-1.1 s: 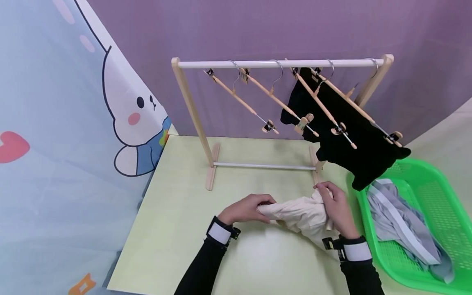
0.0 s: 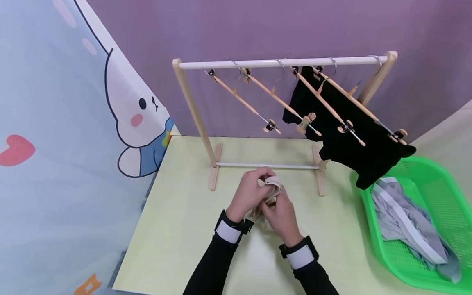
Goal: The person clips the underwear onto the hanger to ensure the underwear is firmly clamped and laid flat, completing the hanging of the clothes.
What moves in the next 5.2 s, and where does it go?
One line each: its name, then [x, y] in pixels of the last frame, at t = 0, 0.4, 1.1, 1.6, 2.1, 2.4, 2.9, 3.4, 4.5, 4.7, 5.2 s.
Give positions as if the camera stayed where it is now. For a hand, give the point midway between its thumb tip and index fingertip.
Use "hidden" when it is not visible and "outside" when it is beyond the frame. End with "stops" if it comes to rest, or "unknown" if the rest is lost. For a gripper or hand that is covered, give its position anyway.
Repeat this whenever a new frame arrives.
cream boxer briefs: [268, 195] [268, 211] [269, 208] [275, 233] [278, 219] stops
wooden clip hanger: [323, 100] [323, 100] [323, 100] [323, 100] [323, 100] [323, 100] [323, 100] [317, 100] [319, 159] [303, 173] [277, 180]
left hand: [273, 183] [274, 190] [243, 212] [249, 206] [252, 198] [240, 179] [205, 142] [209, 142] stops
right hand: [263, 191] [268, 189] [305, 201] [312, 199] [321, 183] [338, 163] [350, 135] [354, 127] [351, 173] [336, 182] [308, 182]

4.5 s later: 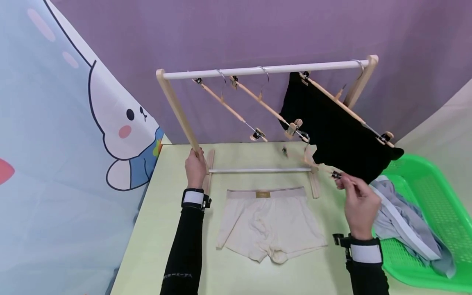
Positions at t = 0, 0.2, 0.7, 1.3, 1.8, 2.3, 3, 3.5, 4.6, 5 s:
wooden clip hanger: [310, 162] [295, 177] [270, 185] [264, 182] [267, 181] [266, 181] [265, 180] [264, 179] [266, 183] [260, 183]
left hand: [200, 149] [200, 149] [200, 152] [208, 174] [267, 176] [297, 181] [298, 175] [297, 171] [267, 177] [235, 182]
right hand: [342, 176] [328, 185] [300, 186] [294, 185] [295, 185] [297, 186] [302, 190] [299, 190] [298, 176] [269, 176]

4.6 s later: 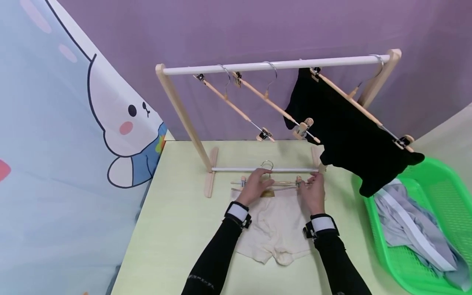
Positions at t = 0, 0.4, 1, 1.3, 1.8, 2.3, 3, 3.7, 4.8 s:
cream boxer briefs: [273, 224] [264, 224] [261, 227] [261, 227] [261, 227] [261, 227] [261, 230] [263, 229] [278, 241]
wooden clip hanger: [271, 183] [264, 183] [265, 184] [264, 185] [264, 185] [265, 184] [266, 189] [262, 189] [288, 200]
left hand: [272, 177] [239, 181] [235, 191] [233, 191] [232, 197] [233, 196] [231, 193] [225, 187] [202, 148]
right hand: [305, 177] [274, 176] [236, 186] [233, 185] [231, 186] [231, 184] [231, 188] [286, 187] [308, 210]

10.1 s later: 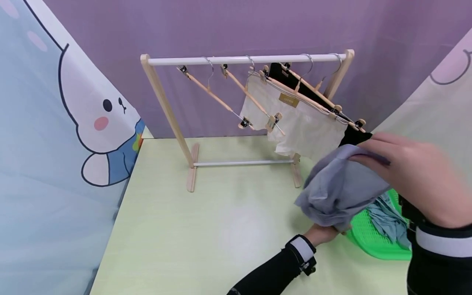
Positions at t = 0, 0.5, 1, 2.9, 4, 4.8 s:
grey boxer briefs: [339, 187] [290, 195] [290, 200] [252, 200] stops
right hand: [353, 159] [303, 177] [297, 173] [284, 169] [278, 134] [278, 112]

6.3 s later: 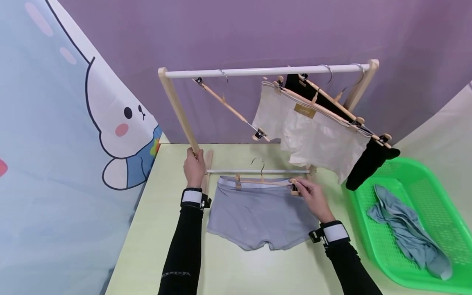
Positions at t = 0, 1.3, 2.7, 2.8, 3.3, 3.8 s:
grey boxer briefs: [263, 213] [263, 213] [274, 210] [274, 211] [275, 210] [271, 208]
left hand: [198, 149] [295, 180] [290, 168] [290, 169] [292, 172] [252, 165]
right hand: [292, 183] [295, 177] [293, 182] [293, 181] [295, 182] [301, 177]

